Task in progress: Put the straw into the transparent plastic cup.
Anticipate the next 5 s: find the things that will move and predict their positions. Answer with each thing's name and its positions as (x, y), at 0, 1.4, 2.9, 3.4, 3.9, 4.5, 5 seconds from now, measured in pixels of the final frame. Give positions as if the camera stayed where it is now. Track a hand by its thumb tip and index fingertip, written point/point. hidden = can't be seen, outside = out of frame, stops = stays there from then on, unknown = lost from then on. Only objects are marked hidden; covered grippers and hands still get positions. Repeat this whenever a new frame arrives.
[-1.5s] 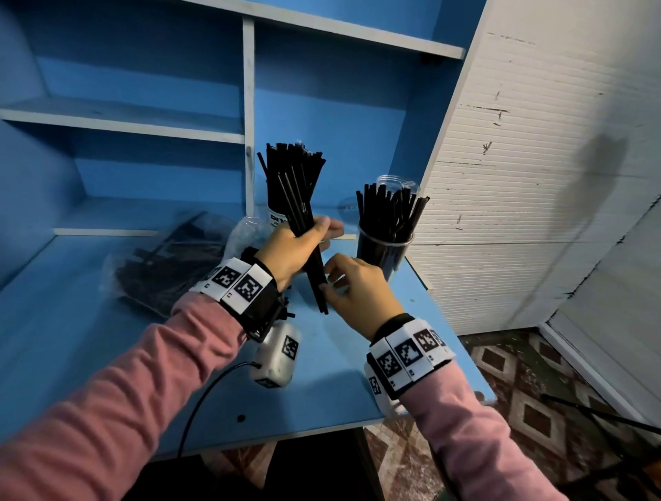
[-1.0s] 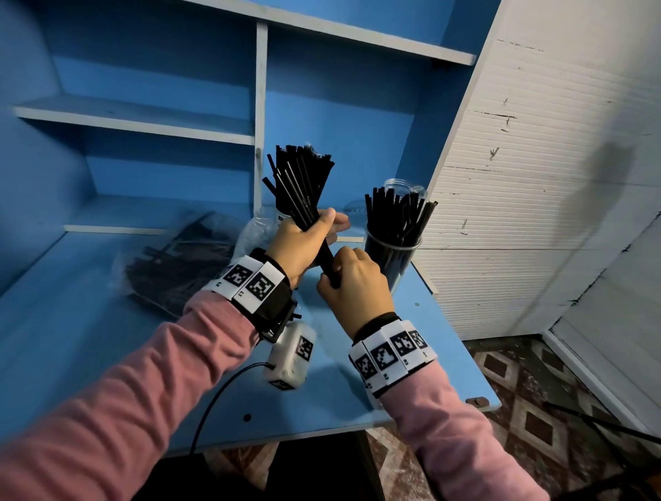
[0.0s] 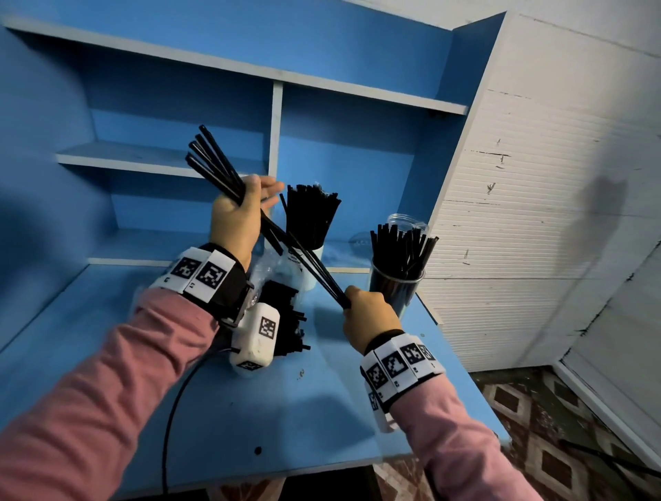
bunch of black straws: (260, 217) (360, 258) (426, 235) (457, 203) (419, 251) hidden hidden
left hand: (253, 177)/(273, 185) (377, 256)/(379, 255) (405, 299)/(385, 264) (407, 294)/(385, 249) (406, 296)/(384, 251) (407, 297)/(388, 252) (400, 296)/(370, 243)
right hand: (352, 313)/(348, 307) (390, 164)/(375, 175) (413, 208)/(422, 221) (452, 176)/(464, 196) (403, 233)/(424, 246) (408, 229)/(400, 222) (399, 232)/(400, 210)

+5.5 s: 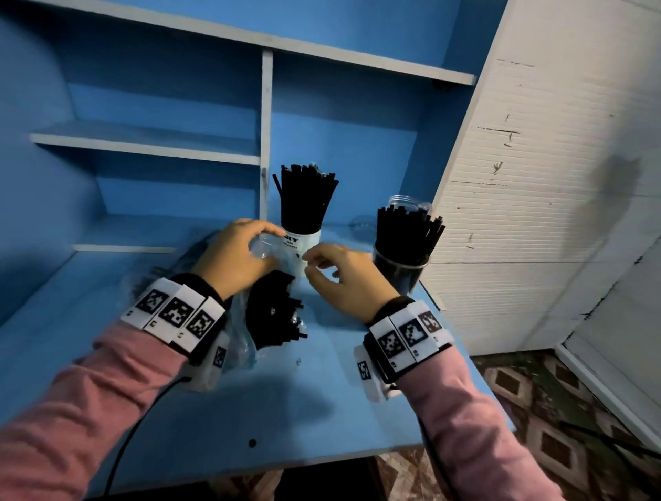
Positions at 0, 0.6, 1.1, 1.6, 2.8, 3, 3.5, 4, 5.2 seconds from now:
bunch of black straws: hidden hidden hidden hidden (343, 232) (364, 236) (354, 303) (332, 279) (311, 260)
open clear plastic bag of black straws: (266, 297) (249, 304) (245, 306) (241, 302) (275, 283) stops
left hand: (280, 259)/(285, 235) (254, 265)/(262, 239) (253, 260)/(262, 233) (248, 260)/(258, 233) (369, 234)/(350, 252) (392, 239)/(372, 258) (376, 299)/(376, 310) (353, 263)/(362, 272) (328, 242)/(344, 248)
right hand: (308, 268)/(305, 259) (267, 302)/(254, 283) (265, 286)/(253, 273) (272, 278)/(262, 269) (348, 196)/(352, 184) (359, 177)/(358, 146) (351, 242)/(345, 232) (368, 258)/(372, 259) (338, 289)/(351, 299)

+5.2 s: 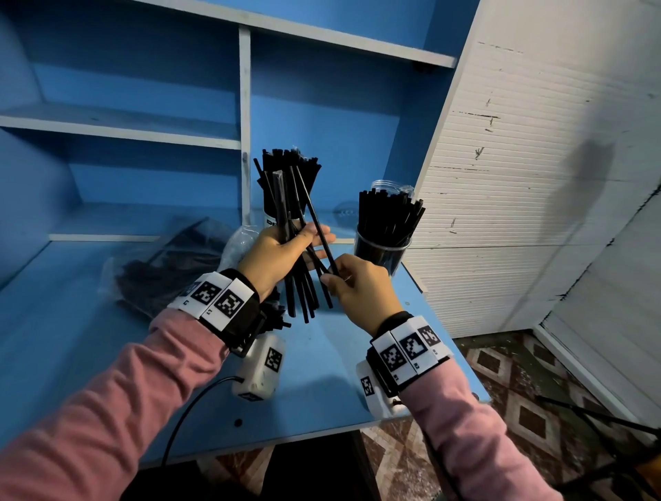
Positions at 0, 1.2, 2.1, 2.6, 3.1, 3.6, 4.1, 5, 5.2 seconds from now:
bunch of black straws: (294, 244) (331, 227) (340, 285) (338, 282) (359, 253) (433, 165) (400, 211) hidden hidden
left hand: (311, 225)/(327, 231) (330, 225)/(352, 208) (360, 284)/(362, 280) (361, 293)/(356, 304) (379, 283)/(379, 280) (401, 261)/(355, 201) (396, 260)/(374, 215) stops
right hand: (322, 272)/(335, 281) (357, 226)/(351, 240) (326, 233)/(324, 223) (331, 235)/(330, 224) (329, 234)/(339, 223) (432, 128)/(439, 144) (378, 195)/(393, 199) (387, 194)/(384, 177) (388, 194)/(381, 186)

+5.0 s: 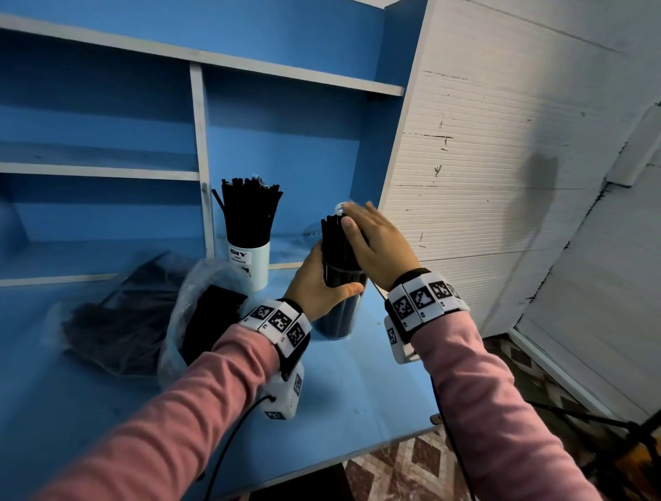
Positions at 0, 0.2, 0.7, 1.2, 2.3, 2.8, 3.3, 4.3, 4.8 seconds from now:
bunch of black straws: hidden hidden hidden hidden hidden hidden hidden (271, 255) (301, 286)
open clear plastic bag of black straws: (207, 314) (207, 314) (207, 314) (188, 329) (170, 325) (171, 327) (168, 330) (205, 297) (205, 297)
left hand: (361, 284)/(338, 242) (360, 283)/(335, 238) (288, 257)/(289, 229) (204, 290)/(220, 273) (189, 273)/(198, 245) (194, 272)/(202, 249) (194, 276)/(204, 251) (290, 255)/(282, 262) (324, 290)/(323, 306)
right hand: (346, 219)/(343, 202) (347, 219)/(341, 210) (317, 218)/(313, 206) (225, 325)/(228, 297) (216, 294)/(208, 286) (224, 291)/(213, 282) (227, 295)/(216, 290) (279, 225)/(276, 215) (290, 231)/(283, 219)

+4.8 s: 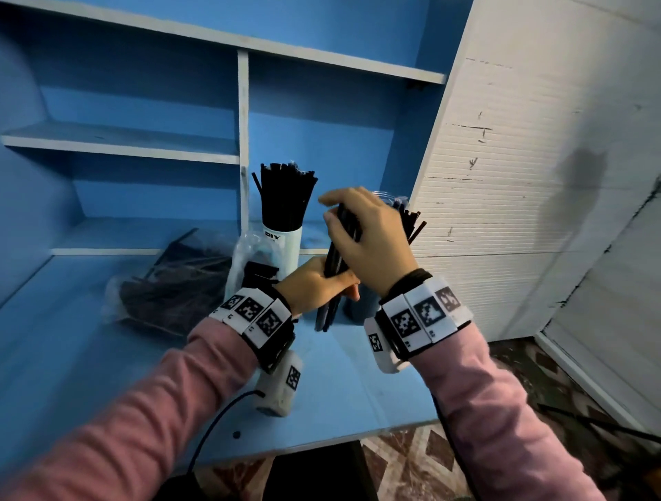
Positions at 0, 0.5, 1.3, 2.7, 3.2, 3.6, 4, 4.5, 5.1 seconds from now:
bunch of black straws: (336, 269) (335, 290) (377, 229) (394, 223) hidden hidden hidden hidden hidden
open clear plastic bag of black straws: (254, 269) (254, 269) (254, 269) (254, 269) (254, 269) (254, 269) (254, 289) (237, 291) (224, 292)
left hand: (356, 274)/(355, 289) (359, 301)/(359, 312) (391, 276)/(367, 253) (390, 271)/(368, 230) (390, 273)/(369, 238) (353, 265)/(335, 216) (270, 258)/(267, 230) (235, 266)/(253, 238) (237, 258)/(254, 230)
right hand: (330, 214)/(323, 202) (320, 243)/(318, 228) (358, 206)/(389, 215) (380, 186)/(384, 162) (364, 219)/(362, 199) (364, 209)/(363, 184) (280, 310)/(288, 292) (285, 283)/(275, 278) (251, 304)/(237, 288)

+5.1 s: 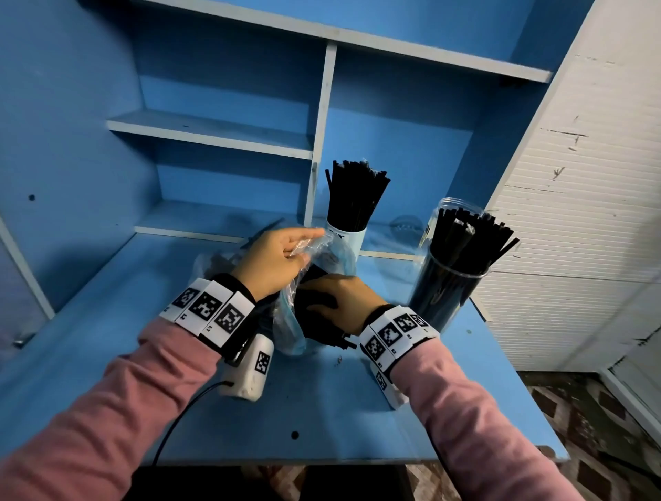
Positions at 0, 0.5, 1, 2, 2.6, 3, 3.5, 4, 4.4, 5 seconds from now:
bunch of black straws: hidden hidden hidden (401, 240) (409, 308) (407, 308) (406, 308) (389, 271) (385, 260) (356, 206)
open clear plastic bag of black straws: (310, 294) (311, 291) (316, 293) (379, 276) stops
left hand: (306, 255)/(325, 228) (305, 254)/(322, 226) (308, 254)/(324, 227) (412, 240)/(411, 252) (425, 295)/(436, 298) (428, 298)/(428, 315) (433, 311)/(431, 320) (416, 261)/(434, 260) (406, 248)/(433, 243) (368, 188)/(387, 193)
right hand: (313, 303)/(300, 285) (326, 290)/(308, 281) (325, 292)/(318, 282) (409, 217)/(403, 208) (402, 254)/(396, 246) (408, 251)/(406, 233) (406, 257)/(403, 241) (437, 255)/(436, 238) (405, 296)/(406, 292) (408, 303)/(406, 303)

